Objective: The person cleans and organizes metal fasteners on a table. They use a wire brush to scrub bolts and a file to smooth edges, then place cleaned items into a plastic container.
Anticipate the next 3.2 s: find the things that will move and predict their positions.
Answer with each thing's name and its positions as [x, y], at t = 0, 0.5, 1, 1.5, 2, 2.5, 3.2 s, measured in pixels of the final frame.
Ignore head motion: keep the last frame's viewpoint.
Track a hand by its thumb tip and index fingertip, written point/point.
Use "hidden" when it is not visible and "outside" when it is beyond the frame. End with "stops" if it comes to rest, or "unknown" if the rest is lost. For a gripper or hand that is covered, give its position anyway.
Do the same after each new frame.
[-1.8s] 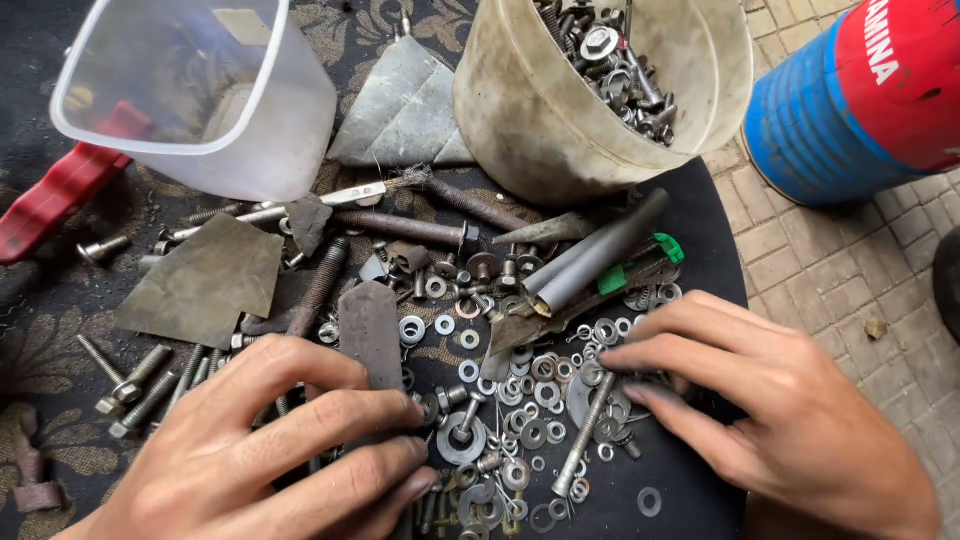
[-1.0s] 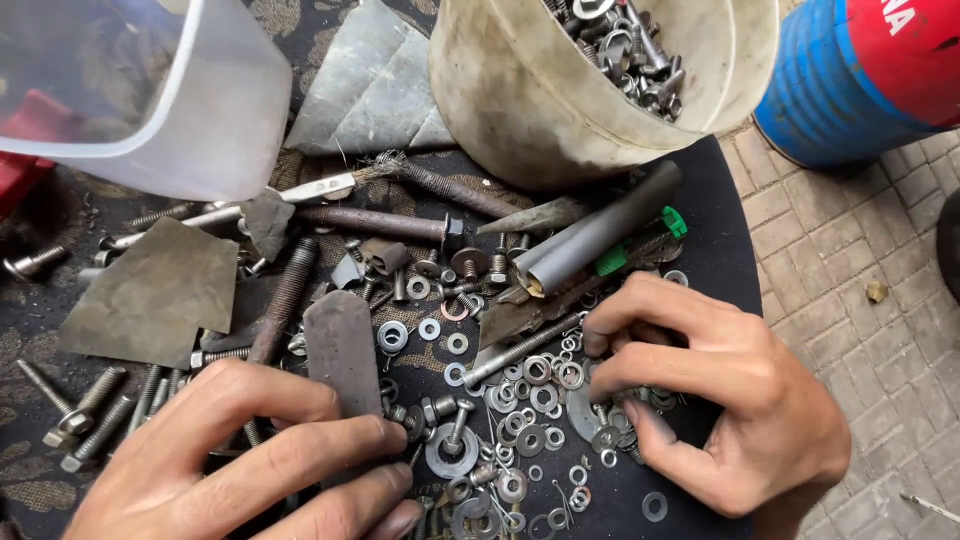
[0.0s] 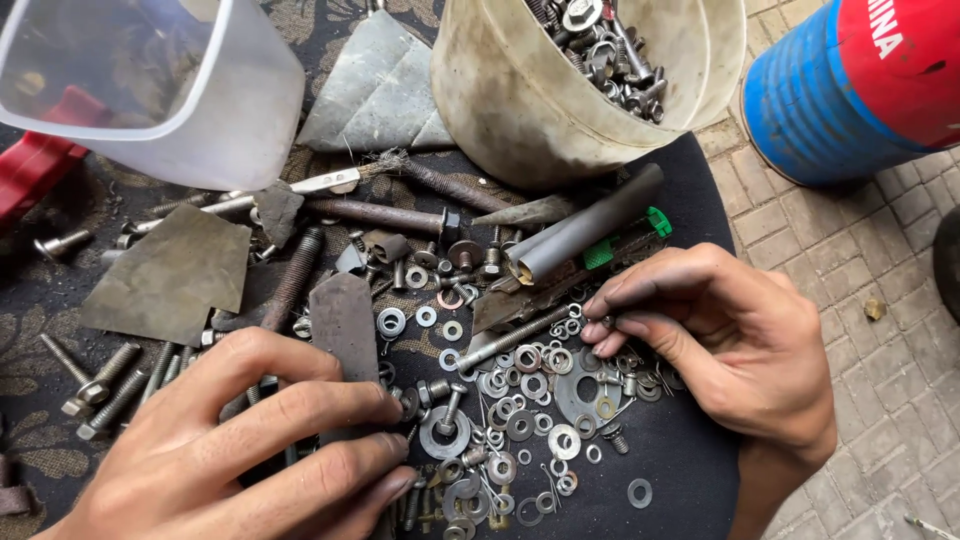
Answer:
small silver screw: hidden hidden hidden [614, 387] [664, 324] [646, 288] [636, 304]
left hand: [415, 461]/[397, 433] [414, 453]/[404, 429] [406, 439]/[390, 425] [341, 379]/[324, 386] [271, 324]/[258, 353] [211, 279]/[207, 331] [99, 230]/[115, 305]
right hand: [617, 319]/[614, 300] [628, 328]/[616, 335] [630, 353]/[640, 340] [608, 397]/[612, 361] [668, 314]/[668, 312] [670, 283]/[660, 278] [642, 308]/[637, 296]

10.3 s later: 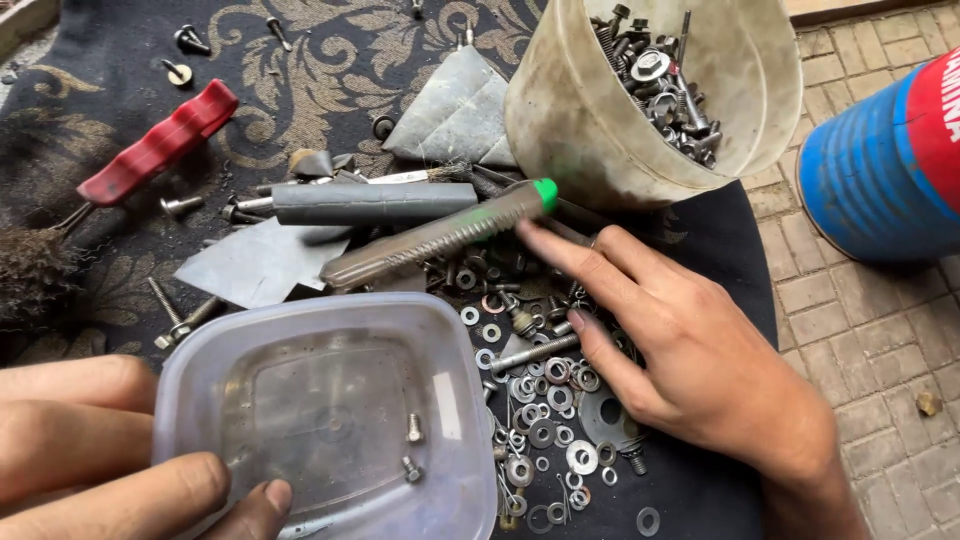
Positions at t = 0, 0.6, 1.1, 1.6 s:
clear plastic container: [326, 420] [283, 443] hidden hidden
utility knife with green cap: [442, 234] [446, 246] [443, 238] [450, 194]
gray tube: [375, 202] [377, 207] [377, 207] [379, 177]
small silver screw: [414, 428] [368, 446] hidden hidden
left hand: [291, 459]/[217, 492] [249, 523]/[193, 497] unknown
right hand: [577, 323]/[533, 229] [584, 322]/[568, 233] [501, 329]/[447, 282] [479, 294]/[452, 210]

